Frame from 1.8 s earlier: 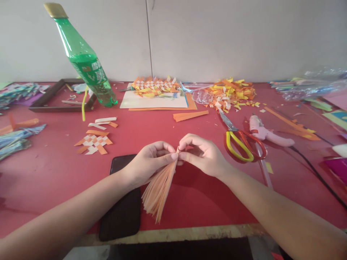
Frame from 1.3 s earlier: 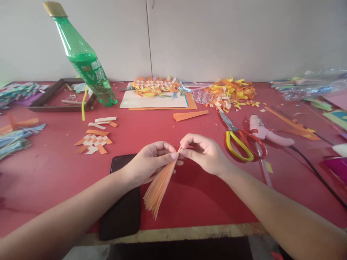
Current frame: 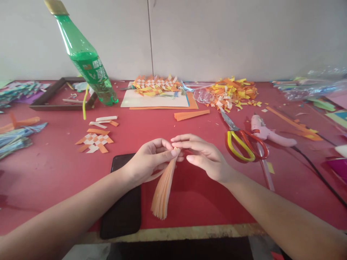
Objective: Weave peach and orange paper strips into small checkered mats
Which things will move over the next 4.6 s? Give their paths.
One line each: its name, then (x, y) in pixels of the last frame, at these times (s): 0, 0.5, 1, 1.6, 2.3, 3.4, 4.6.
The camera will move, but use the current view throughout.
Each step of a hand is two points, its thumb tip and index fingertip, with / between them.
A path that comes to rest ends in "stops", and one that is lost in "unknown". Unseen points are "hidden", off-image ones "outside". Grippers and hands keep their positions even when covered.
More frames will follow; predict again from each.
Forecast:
bundle of peach paper strips: (165, 184) (167, 186) (164, 181) (174, 155) (171, 151) (173, 166) (181, 182)
left hand: (181, 150)/(171, 150) (182, 152)/(171, 154) (186, 155)/(180, 155) (180, 151)/(179, 163) (175, 150)/(172, 153) (181, 156)/(171, 153) (173, 153)/(168, 154)
right hand: (187, 155)/(175, 140) (180, 150)/(175, 146) (180, 146)/(180, 149) (180, 144)/(184, 139) (188, 144)/(182, 134) (177, 151)/(177, 144) (176, 160)/(181, 157)

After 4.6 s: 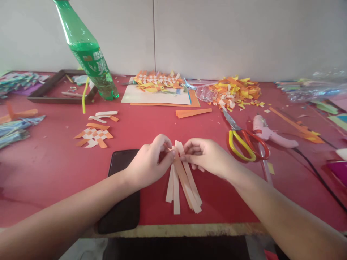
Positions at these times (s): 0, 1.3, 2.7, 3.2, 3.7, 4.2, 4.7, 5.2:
peach paper strip: (171, 149) (179, 144) (175, 146) (177, 140) (177, 140) (178, 139) (172, 133) (151, 130)
left hand: (174, 150)/(169, 151) (167, 135)/(163, 134) (178, 142)/(173, 144) (171, 136)/(167, 137) (171, 136)/(166, 137) (171, 136)/(166, 138) (165, 129)/(159, 133) (145, 129)/(143, 119)
right hand: (177, 158)/(182, 154) (185, 151)/(186, 136) (178, 151)/(181, 142) (184, 141)/(187, 139) (186, 140)/(187, 138) (186, 138)/(190, 132) (183, 140)/(187, 133) (175, 158)/(177, 154)

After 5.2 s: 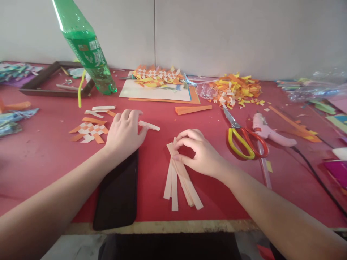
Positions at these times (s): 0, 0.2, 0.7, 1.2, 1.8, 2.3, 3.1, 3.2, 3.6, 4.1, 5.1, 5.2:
bundle of peach paper strips: (179, 176) (180, 175) (181, 181) (181, 185) stops
peach paper strip: hidden hidden (183, 173) (175, 170) (175, 145) (175, 147) (177, 145) (179, 147) (178, 140) (177, 137) (174, 134) (174, 134)
left hand: (143, 125)/(141, 114) (156, 130)/(154, 128) (181, 169)/(176, 156) (179, 162)/(177, 143) (169, 133)/(163, 126) (174, 143)/(170, 141) (178, 152)/(172, 139) (176, 147)/(173, 139) (171, 138)/(169, 130) (171, 135)/(168, 124) (167, 133)/(161, 119) (167, 133)/(161, 119)
right hand: (174, 154)/(175, 150) (174, 155)/(174, 146) (180, 152)/(183, 150) (187, 135)/(192, 139) (191, 155)/(183, 149) (185, 156)/(187, 157) (180, 147)/(194, 144) (179, 149)/(193, 145) (183, 142)/(188, 138) (183, 141)/(190, 138) (185, 138)/(190, 135) (185, 138)/(190, 135)

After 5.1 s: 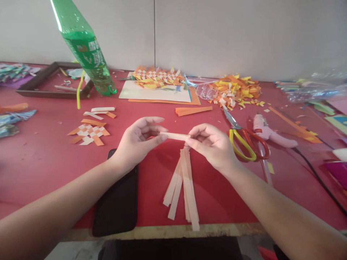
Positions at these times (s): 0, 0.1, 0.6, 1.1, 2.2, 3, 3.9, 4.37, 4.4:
peach paper strip: (176, 136) (176, 136) (176, 136) (176, 136) (143, 113) stops
peach paper strip: hidden hidden hidden hidden hidden (191, 137) (180, 151) (183, 150) (181, 147)
left hand: (168, 135)/(162, 121) (168, 135)/(161, 121) (167, 133)/(161, 120) (167, 132)/(161, 119) (151, 125)/(147, 112) (171, 136)/(166, 138) (182, 151)/(179, 151) (179, 148)/(175, 144) (178, 146)/(174, 142)
right hand: (186, 140)/(192, 136) (186, 140)/(191, 136) (185, 139)/(192, 137) (187, 137)/(191, 136) (182, 152)/(189, 155) (219, 123)/(205, 125) (177, 152)/(182, 134) (182, 158)/(183, 137) (184, 154)/(183, 137)

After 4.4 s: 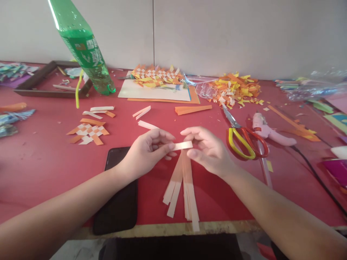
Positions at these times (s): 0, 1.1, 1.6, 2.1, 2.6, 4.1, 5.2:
peach paper strip: (181, 146) (176, 138) (177, 137) (177, 136) (164, 123) (142, 125) (142, 125)
peach paper strip: hidden hidden hidden hidden hidden (177, 179) (194, 158)
left hand: (177, 144)/(173, 140) (171, 136)/(170, 133) (170, 134)/(170, 133) (169, 133)/(169, 132) (156, 122)/(157, 120) (156, 128)/(156, 122) (183, 156)/(179, 151)
right hand: (183, 152)/(182, 136) (184, 140)/(185, 130) (184, 139)/(190, 136) (186, 135)/(191, 134) (185, 141)/(188, 135) (183, 163)/(187, 166) (207, 150)/(200, 155)

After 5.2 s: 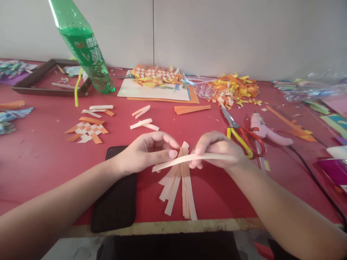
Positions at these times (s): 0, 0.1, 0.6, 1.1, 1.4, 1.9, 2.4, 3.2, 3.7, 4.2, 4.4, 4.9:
peach paper strip: (192, 157) (193, 150) (189, 146) (183, 155) (181, 152) (181, 153) (177, 143) (176, 136) (149, 119) (145, 117) stops
left hand: (182, 154)/(177, 150) (180, 151)/(175, 148) (173, 137)/(167, 134) (177, 151)/(179, 145) (175, 148)/(180, 142) (176, 150)/(182, 144) (172, 139)/(174, 136) (169, 132)/(171, 132) (145, 121)/(146, 113) (159, 133)/(160, 122) (173, 152)/(168, 153) (186, 200)/(169, 170)
right hand: (205, 149)/(198, 153) (211, 147)/(199, 148) (197, 146)/(195, 146) (186, 146)/(188, 156) (182, 152)/(191, 160) (179, 153)/(187, 153) (182, 145)/(183, 142) (188, 134)/(193, 132) (184, 151)/(180, 148) (181, 158)/(187, 159) (182, 157)/(187, 158) (190, 137)/(193, 143)

